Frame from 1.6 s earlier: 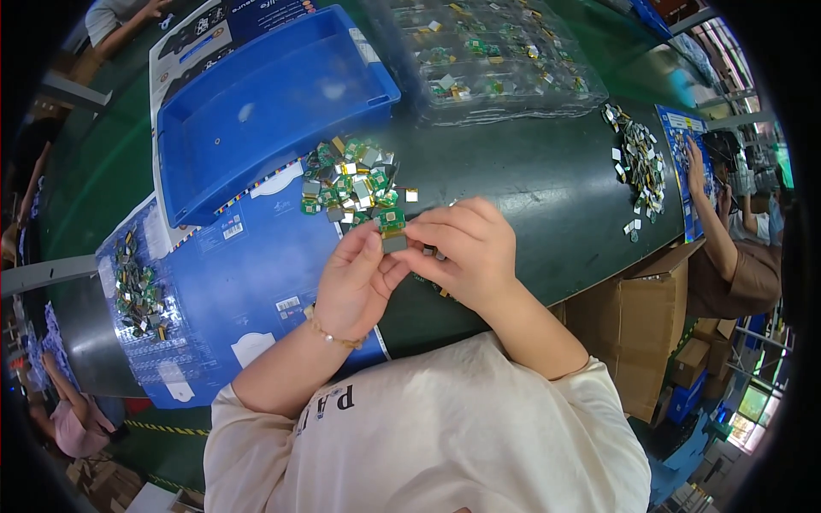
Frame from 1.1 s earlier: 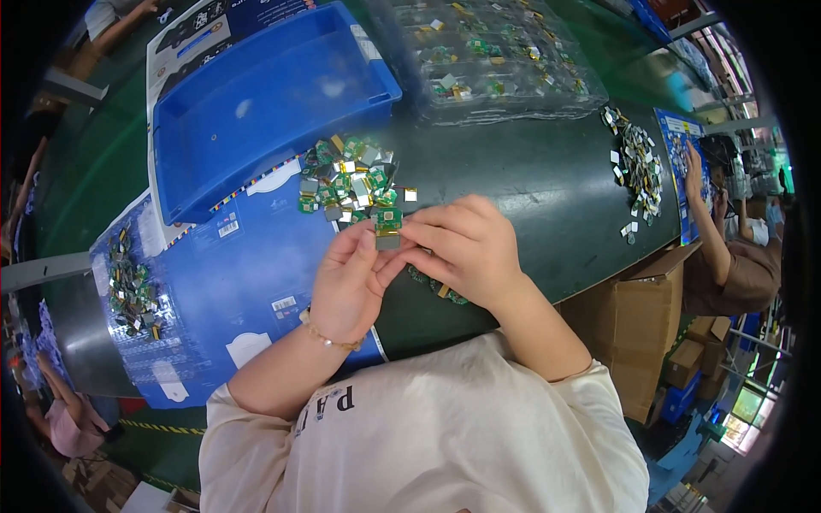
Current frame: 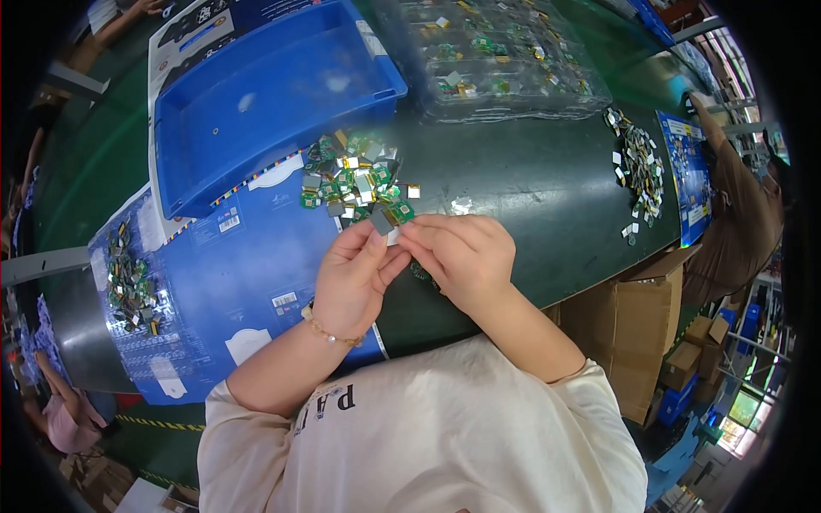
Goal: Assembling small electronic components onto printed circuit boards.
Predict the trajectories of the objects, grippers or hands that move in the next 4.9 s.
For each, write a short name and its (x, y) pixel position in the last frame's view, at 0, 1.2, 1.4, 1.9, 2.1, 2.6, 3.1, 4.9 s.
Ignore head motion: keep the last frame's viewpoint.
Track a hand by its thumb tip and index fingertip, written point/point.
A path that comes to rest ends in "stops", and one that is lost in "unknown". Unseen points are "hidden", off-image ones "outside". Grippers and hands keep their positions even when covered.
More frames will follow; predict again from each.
green circuit board with silver battery: (391, 218) (372, 212) (375, 216) (411, 242) (414, 241) (412, 242) (412, 243) (403, 241)
left hand: (375, 233)/(387, 221) (348, 210)/(362, 198) (356, 216)/(367, 204) (389, 235)/(402, 226) (390, 235)/(406, 231) (384, 233)/(409, 229) (384, 234)/(409, 229) (386, 239)/(399, 222)
right hand: (408, 242)/(413, 232) (379, 94)/(367, 84) (390, 170)/(388, 166) (411, 245)/(420, 241) (416, 247)/(426, 245) (417, 246)/(432, 240) (417, 245)/(435, 238) (415, 254)/(426, 230)

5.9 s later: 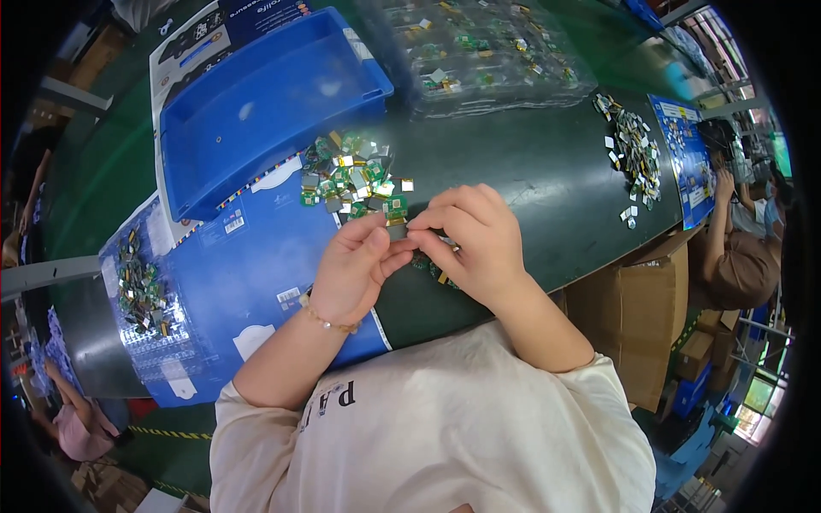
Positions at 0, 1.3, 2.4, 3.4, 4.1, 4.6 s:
green circuit board with silver battery: (396, 218) (374, 205) hidden hidden hidden hidden
left hand: (375, 230)/(394, 214) (361, 215)/(376, 199) (317, 194)/(347, 166) (398, 229)/(413, 221) (390, 222)/(395, 208) (397, 232)/(404, 225)
right hand: (419, 237)/(424, 227) (450, 217)/(458, 211) (461, 201)/(468, 190) (424, 228)/(418, 214) (429, 224)/(429, 212) (416, 222)/(412, 209)

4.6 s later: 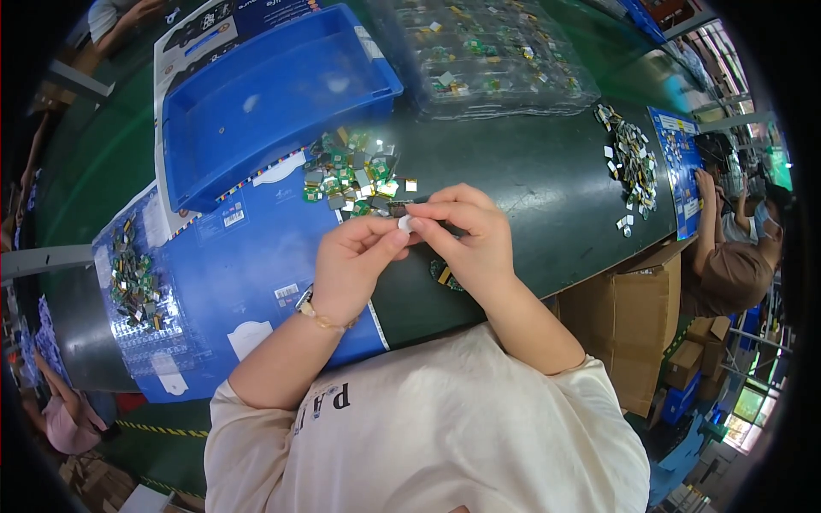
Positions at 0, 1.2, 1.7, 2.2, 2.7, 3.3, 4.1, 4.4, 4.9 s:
green circuit board with silver battery: (403, 215) (389, 211) (416, 236) (423, 239) (434, 243) (424, 230) (420, 228) stops
left hand: (400, 232)/(407, 226) (373, 211)/(385, 199) (388, 229)/(406, 226) (409, 241)/(415, 227) (410, 248)/(427, 235) (394, 232)/(415, 223) (391, 228)/(411, 218) (391, 228)/(407, 227) (398, 231)/(409, 231)
right hand: (419, 223)/(416, 209) (369, 98)/(373, 91) (433, 232)/(427, 225) (432, 245)/(436, 237) (430, 249)/(438, 245) (424, 237)/(437, 238) (423, 236)/(439, 228) stops

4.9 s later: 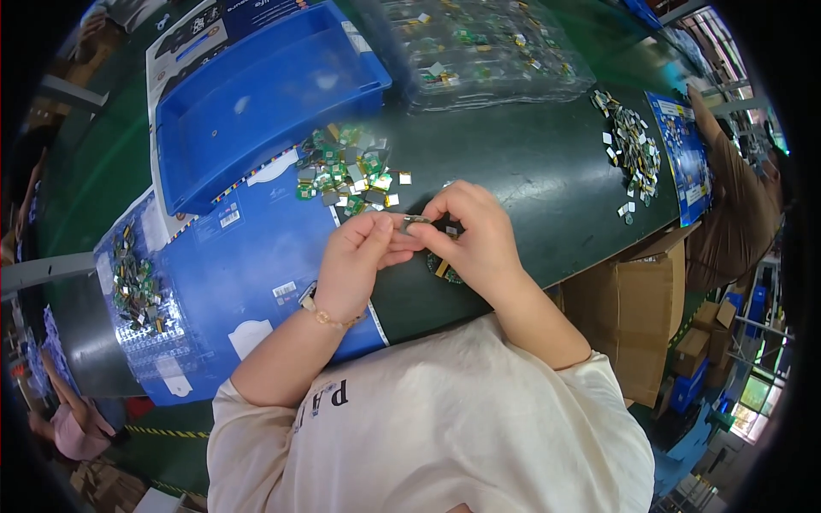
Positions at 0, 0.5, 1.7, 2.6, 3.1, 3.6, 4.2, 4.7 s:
green circuit board with silver battery: (410, 223) (408, 218) (402, 213) (339, 171) hidden hidden hidden hidden
left hand: (392, 225)/(404, 224) (395, 230)/(404, 224) (391, 235)/(394, 218) (320, 185)/(340, 163) (329, 192)/(360, 189) (344, 192)/(374, 193) (366, 202)/(393, 206) (377, 213)/(400, 217)
right hand: (419, 229)/(436, 217) (411, 229)/(417, 207) (423, 222)/(430, 218) (466, 188)/(473, 184) (461, 193)/(467, 181) (456, 197)/(465, 192) (419, 136)/(418, 121) (463, 256)/(464, 233)

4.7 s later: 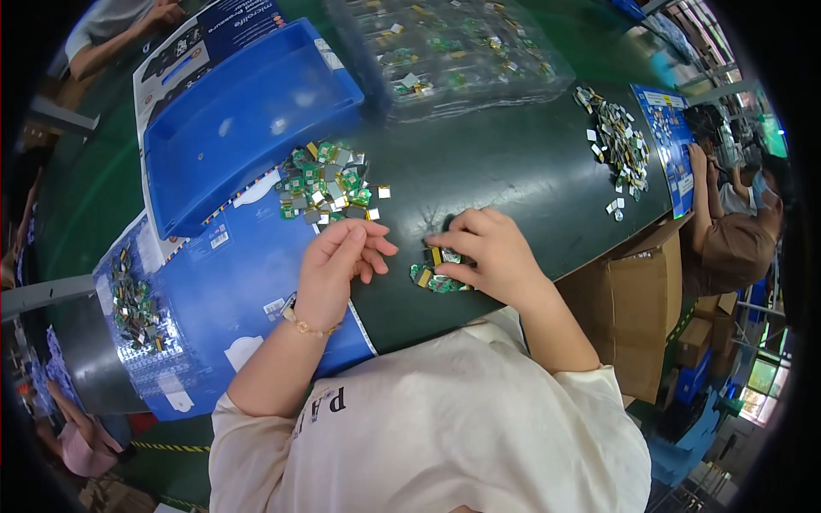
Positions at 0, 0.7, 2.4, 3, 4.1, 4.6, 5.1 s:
left hand: (358, 229)/(381, 231) (392, 251)/(412, 254) (381, 245)/(395, 237) (382, 247)/(394, 232) (392, 253)/(401, 230) (396, 264)/(405, 247) (389, 254)/(405, 249)
right hand: (447, 266)/(446, 244) (422, 254)/(431, 257) (404, 259)/(398, 237) (404, 254)/(402, 239) (421, 228)/(406, 217) (419, 262)/(427, 252) (414, 263)/(421, 251)

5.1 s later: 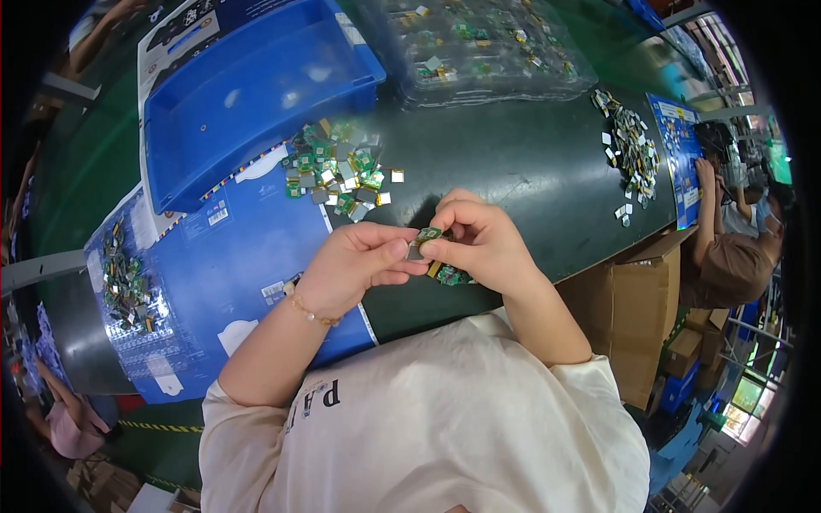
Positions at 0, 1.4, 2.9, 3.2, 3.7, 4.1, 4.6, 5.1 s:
green circuit board with silver battery: (422, 242) (414, 237) (409, 230) (403, 215) (392, 211) (399, 217) (395, 214) (389, 207)
left hand: (399, 241)/(415, 236) (390, 230)/(409, 222) (396, 243)/(399, 235) (387, 232)/(397, 227) (376, 231)/(384, 213) (389, 244)/(392, 221) (377, 230)/(385, 209) (374, 225)/(387, 203)
right hand: (425, 252)/(433, 240) (420, 242)/(433, 237) (415, 236)/(431, 226) (406, 233)/(412, 214) (412, 222)/(420, 213) (417, 222)/(425, 215) (413, 247)/(421, 245) (409, 235)/(417, 223)

